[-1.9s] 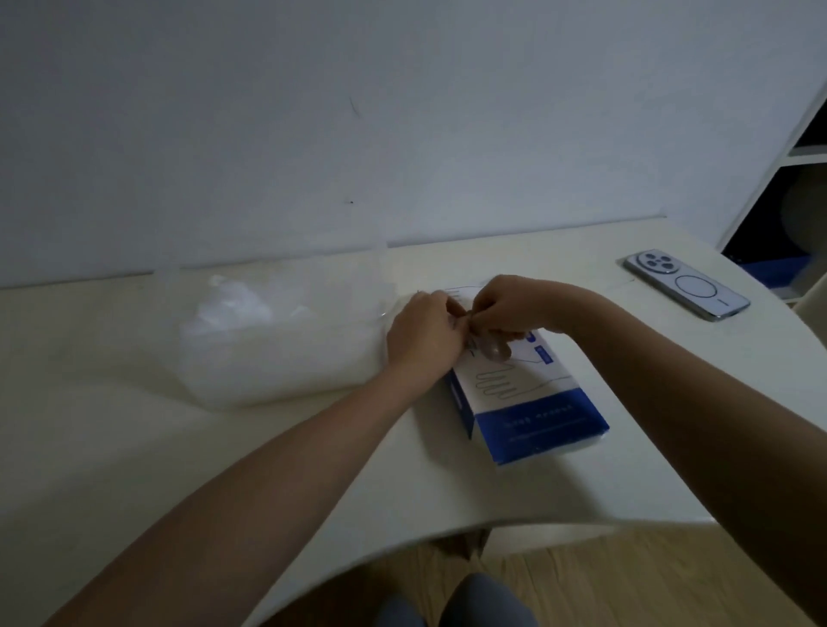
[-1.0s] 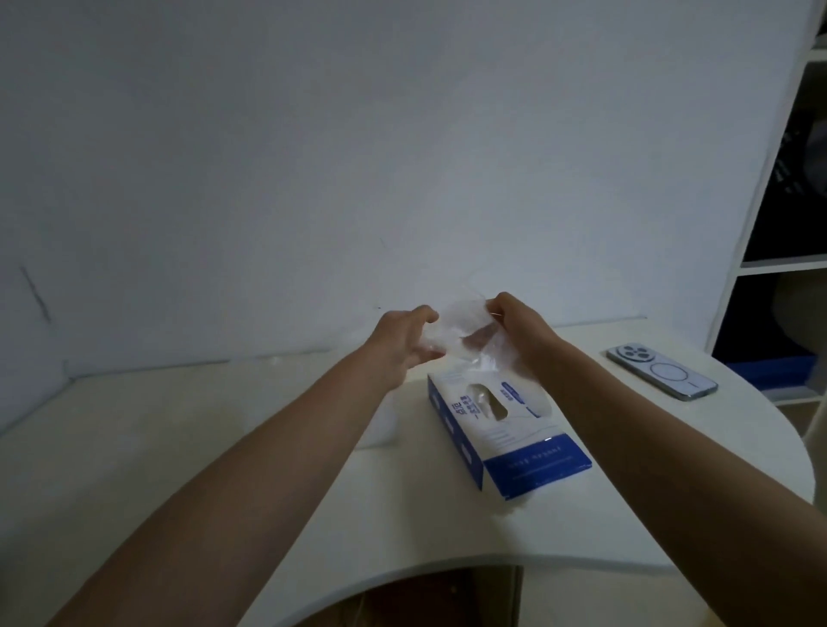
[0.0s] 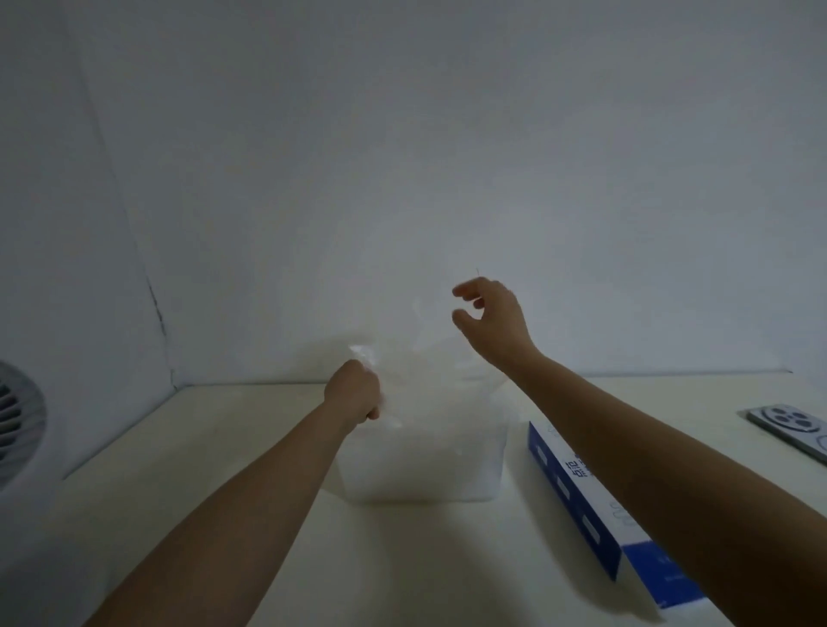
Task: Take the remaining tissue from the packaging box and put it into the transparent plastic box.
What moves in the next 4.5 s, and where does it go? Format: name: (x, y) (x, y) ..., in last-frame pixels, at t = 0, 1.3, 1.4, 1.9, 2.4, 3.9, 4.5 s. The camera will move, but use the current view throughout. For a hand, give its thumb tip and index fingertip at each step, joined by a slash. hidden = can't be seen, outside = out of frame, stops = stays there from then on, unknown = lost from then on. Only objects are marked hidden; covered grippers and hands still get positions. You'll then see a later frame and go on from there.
blue and white packaging box: (605, 515) (605, 515) (605, 515) (605, 515) (629, 520) (589, 498) (589, 498)
thin translucent sheet: hidden hidden hidden hidden (586, 459) (443, 382) (434, 406)
left hand: (368, 375)/(367, 388) (408, 436)/(403, 424) (411, 406)/(402, 407) (567, 389)/(571, 394) (586, 473)/(572, 463) (416, 340)/(418, 347) (380, 381)/(382, 395)
right hand: (458, 310)/(455, 294) (430, 423)/(435, 422) (428, 382)/(427, 382) (593, 436)/(602, 440) (599, 465)/(609, 463) (445, 369)/(450, 337) (423, 370)/(417, 342)

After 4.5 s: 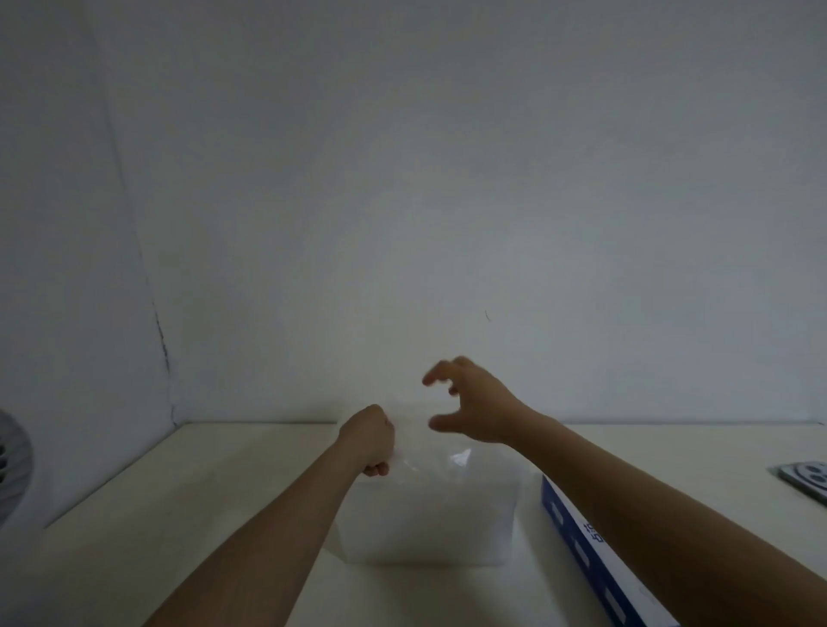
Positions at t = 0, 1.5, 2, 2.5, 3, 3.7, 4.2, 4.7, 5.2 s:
blue and white packaging box: (601, 562) (601, 562) (601, 562) (656, 591) (663, 592) (617, 575) stops
thin translucent sheet: hidden hidden hidden (611, 526) (631, 527) (594, 425) (466, 439) (430, 420) (440, 422)
left hand: (383, 427)/(385, 441) (409, 457)/(403, 458) (579, 419)/(579, 425) (622, 551)/(610, 530) (624, 555)/(614, 527) (576, 398)/(581, 399) (443, 397)/(446, 394) (397, 390)/(406, 393) (424, 393)/(419, 401)
right hand: (428, 418)/(422, 387) (434, 444)/(435, 449) (584, 467)/(593, 473) (637, 544)/(638, 530) (628, 489)/(631, 498) (613, 388)/(604, 418) (479, 372)/(479, 397) (443, 396)/(440, 409) (466, 385)/(453, 393)

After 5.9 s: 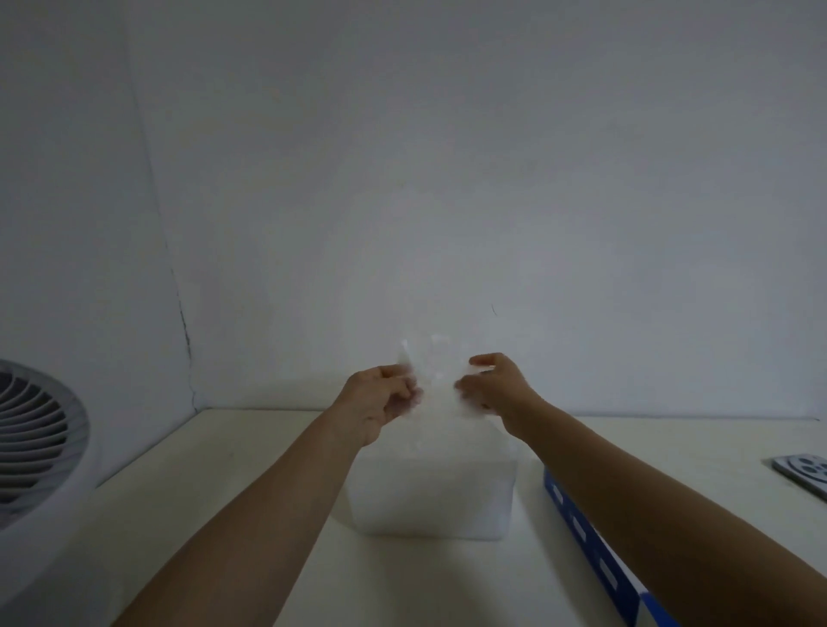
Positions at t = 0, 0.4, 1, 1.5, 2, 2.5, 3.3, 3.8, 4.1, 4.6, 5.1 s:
blue and white packaging box: (598, 549) (598, 549) (598, 549) (598, 549) (598, 549) (598, 549) (651, 565) (630, 560) stops
thin translucent sheet: (439, 394) (432, 407) (424, 444) hidden hidden hidden hidden hidden hidden hidden hidden
thin translucent sheet: hidden hidden hidden hidden hidden hidden (617, 476) (639, 445) (580, 436) (495, 443) (441, 424)
left hand: (405, 399)/(409, 375) (396, 390)/(398, 397) (398, 435)/(383, 409) (412, 459)/(401, 463) (408, 431)/(396, 441) (574, 410)/(577, 418) (600, 507)/(590, 494) (588, 389)/(597, 404) (538, 358)/(532, 370) (461, 334)/(463, 374) (375, 391)/(372, 408)
right hand: (456, 386)/(470, 368) (469, 395)/(467, 380) (434, 454)/(434, 448) (442, 459)/(445, 464) (435, 422)/(436, 426) (580, 448)/(585, 455) (624, 430)/(615, 438) (632, 398)/(612, 414) (588, 362)/(569, 395) (480, 396)/(477, 412) (457, 330)/(447, 322)

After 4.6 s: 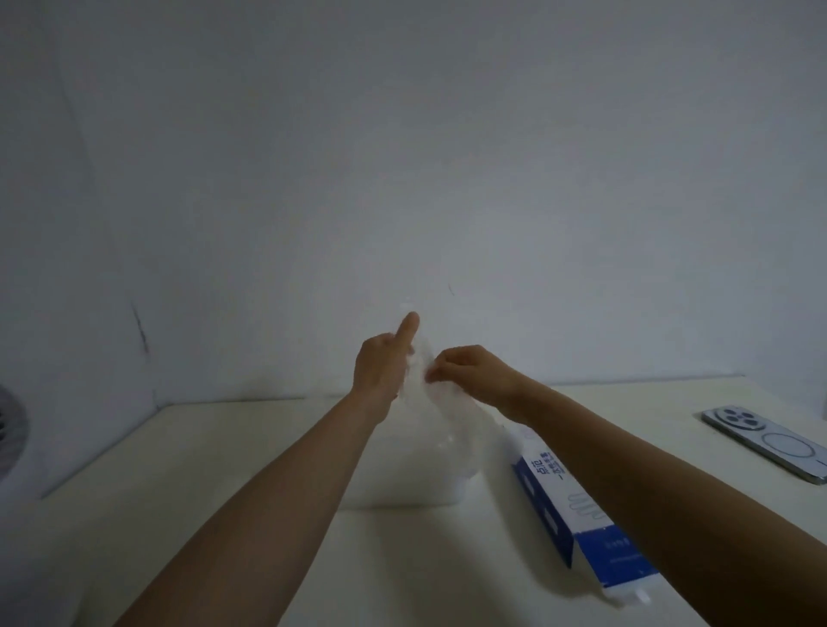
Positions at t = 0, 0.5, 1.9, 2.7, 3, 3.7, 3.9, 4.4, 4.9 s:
blue and white packaging box: (579, 512) (579, 512) (579, 512) (592, 520) (591, 524) (597, 510) (572, 510) stops
thin translucent sheet: (446, 414) (400, 401) hidden hidden hidden hidden hidden hidden hidden
thin translucent sheet: hidden hidden hidden hidden hidden (582, 395) (587, 418) (512, 400) (413, 402)
left hand: (411, 313)/(415, 352) (334, 374)/(332, 391) (380, 446)/(365, 448) (551, 465)/(543, 466) (551, 473)/(541, 471) (547, 435)/(544, 443) (531, 363)/(547, 380) (474, 359)/(484, 353) (376, 376)/(374, 362)
right hand: (431, 371)/(429, 386) (407, 310)/(397, 302) (405, 436)/(398, 424) (581, 477)/(579, 469) (575, 480)/(579, 470) (613, 377)/(591, 384) (605, 374)/(584, 382) (507, 334)/(488, 365) (441, 367)/(441, 347)

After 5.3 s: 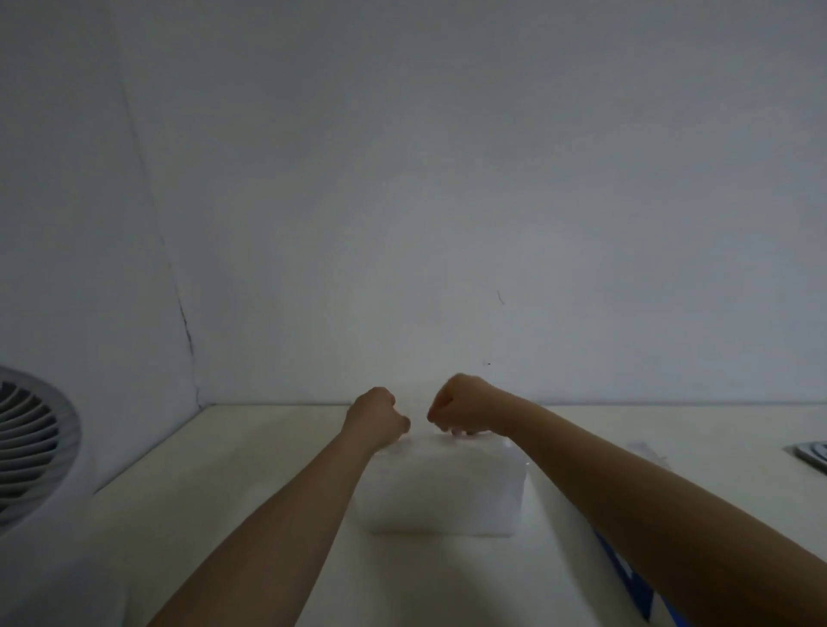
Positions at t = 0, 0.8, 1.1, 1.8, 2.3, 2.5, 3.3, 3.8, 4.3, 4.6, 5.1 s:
blue and white packaging box: (623, 562) (623, 562) (623, 562) (623, 562) (676, 564) (686, 562) (645, 554) stops
thin translucent sheet: hidden hidden hidden hidden hidden (644, 499) (573, 387) (461, 411) (450, 417) (434, 443) hidden
left hand: (407, 423)/(391, 405) (420, 427)/(414, 457) (426, 433)/(408, 454) (594, 401)/(598, 410) (613, 506)/(600, 497) (619, 508)/(602, 493) (537, 367)/(552, 372) (424, 365)/(424, 381) (390, 396)/(398, 415) (398, 421)/(396, 418) (421, 454)/(402, 454)
right hand: (437, 416)/(435, 420) (437, 431)/(437, 442) (450, 436)/(466, 450) (598, 436)/(603, 448) (656, 513)/(653, 494) (629, 469)/(634, 475) (596, 358)/(584, 377) (466, 396)/(470, 368) (453, 341)/(441, 340) (436, 445)/(445, 439) (449, 447)/(456, 449)

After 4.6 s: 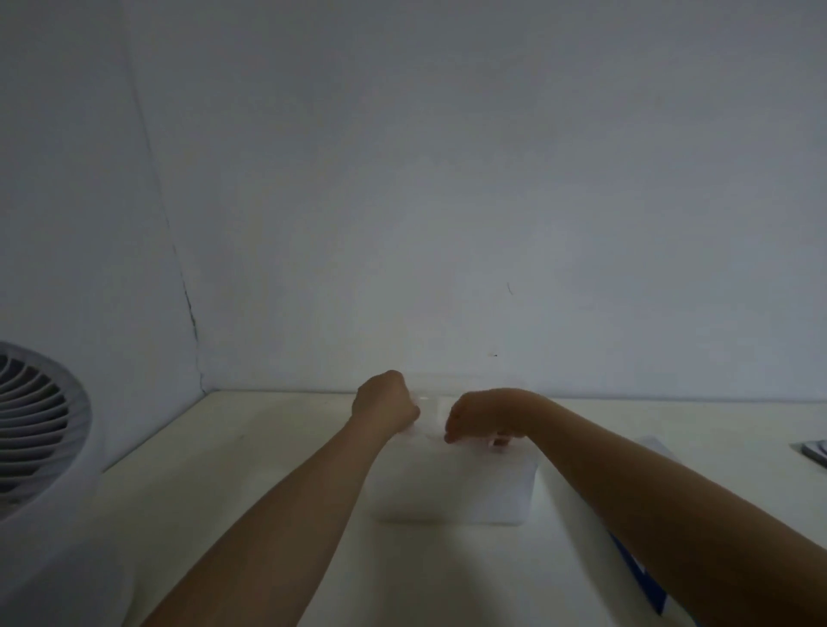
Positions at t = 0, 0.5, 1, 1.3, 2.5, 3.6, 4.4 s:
blue and white packaging box: (633, 556) (633, 556) (633, 556) (633, 556) (705, 561) (709, 533) (709, 533)
thin translucent sheet: hidden hidden hidden hidden (655, 460) (656, 432) (582, 408)
left hand: (406, 410)/(404, 407) (428, 444)/(408, 443) (434, 406)/(424, 422) (529, 364)/(533, 375) (637, 500)/(619, 492) (607, 412)/(609, 412) (541, 379)/(542, 383)
right hand: (445, 435)/(452, 430) (457, 437)/(463, 440) (458, 396)/(463, 402) (548, 375)/(546, 385) (675, 404)/(663, 407) (713, 416)/(714, 423) (611, 346)/(595, 365)

